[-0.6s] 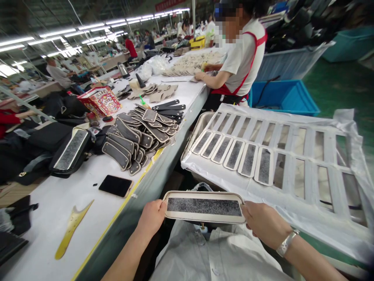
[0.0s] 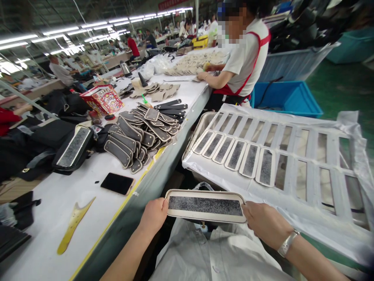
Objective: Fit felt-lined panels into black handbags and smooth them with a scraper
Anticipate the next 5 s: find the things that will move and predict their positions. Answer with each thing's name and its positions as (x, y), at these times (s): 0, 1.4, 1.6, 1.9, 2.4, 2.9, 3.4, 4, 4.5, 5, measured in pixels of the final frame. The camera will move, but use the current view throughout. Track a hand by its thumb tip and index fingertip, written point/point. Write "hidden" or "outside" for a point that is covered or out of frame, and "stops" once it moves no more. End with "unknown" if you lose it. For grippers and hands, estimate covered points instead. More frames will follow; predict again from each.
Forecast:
cream panel with grey felt strip: (205, 205) (204, 207) (200, 209) (199, 209) (198, 207) (198, 208) (198, 206) (203, 209) (201, 204) (201, 209)
left hand: (167, 200)/(166, 212) (171, 200)/(166, 204) (173, 202)/(168, 205) (173, 200)/(168, 205) (173, 202)/(167, 204) (173, 199)/(166, 204) (173, 198)/(167, 204) (169, 203)/(166, 203) (171, 198)/(166, 199) (183, 194)/(188, 197)
right hand: (251, 213)/(248, 218) (246, 217)/(245, 223) (245, 210)/(245, 223) (245, 203)/(248, 225) (243, 213)/(243, 223) (245, 205)/(247, 221) (237, 204)/(247, 215) (239, 207)/(243, 218) (232, 206)/(243, 210) (234, 196)/(231, 195)

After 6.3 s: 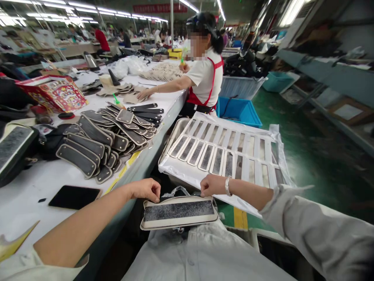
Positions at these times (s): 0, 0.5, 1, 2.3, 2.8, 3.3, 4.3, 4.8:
cream panel with grey felt strip: (179, 211) (177, 211) (176, 208) (177, 207) (182, 206) (187, 205) (177, 209) (175, 208)
black handbag: (179, 226) (178, 223) (175, 199) (168, 198) (174, 198) (181, 198) (176, 200) (161, 223)
left hand: (157, 203)/(156, 200) (163, 199)/(170, 197) (167, 196)/(173, 196) (148, 193)/(156, 197) unknown
right hand: (202, 196)/(204, 195) (196, 196)/(190, 193) (181, 197)/(176, 196) (173, 199)/(169, 200) (155, 205)/(154, 205) (191, 190)/(186, 190) (213, 218)/(210, 220) (211, 215)/(204, 206)

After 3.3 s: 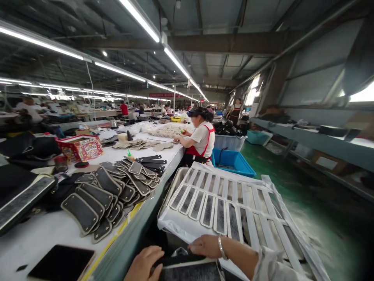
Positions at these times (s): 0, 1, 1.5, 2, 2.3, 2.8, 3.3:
cream panel with grey felt strip: (191, 272) (180, 278) (178, 276) (177, 279) (177, 277) (174, 272) (171, 273)
black handbag: (184, 261) (179, 264) outside outside outside outside outside
right hand: (194, 248)/(189, 249) outside outside/(209, 272) outside outside outside outside

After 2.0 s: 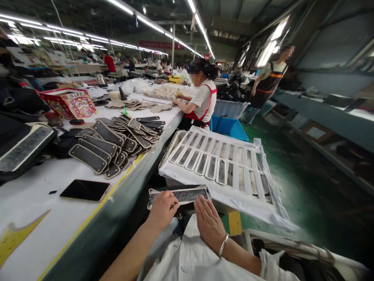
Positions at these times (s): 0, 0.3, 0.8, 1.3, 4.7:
cream panel with grey felt strip: (179, 196) (179, 195) (177, 192) (175, 192) (200, 194)
black handbag: (183, 208) (182, 208) (170, 205) (181, 200) (191, 194)
yellow scraper: (15, 238) (15, 238) (15, 238) (15, 238) (219, 178)
left hand: (177, 202)/(177, 205) (176, 201)/(177, 205) (155, 203)/(157, 203) (150, 201)/(152, 205) (194, 200)/(203, 184)
right hand: (201, 216)/(193, 202) (192, 215)/(185, 202) (177, 213)/(172, 199) (164, 209)/(158, 200) (222, 180)/(215, 183)

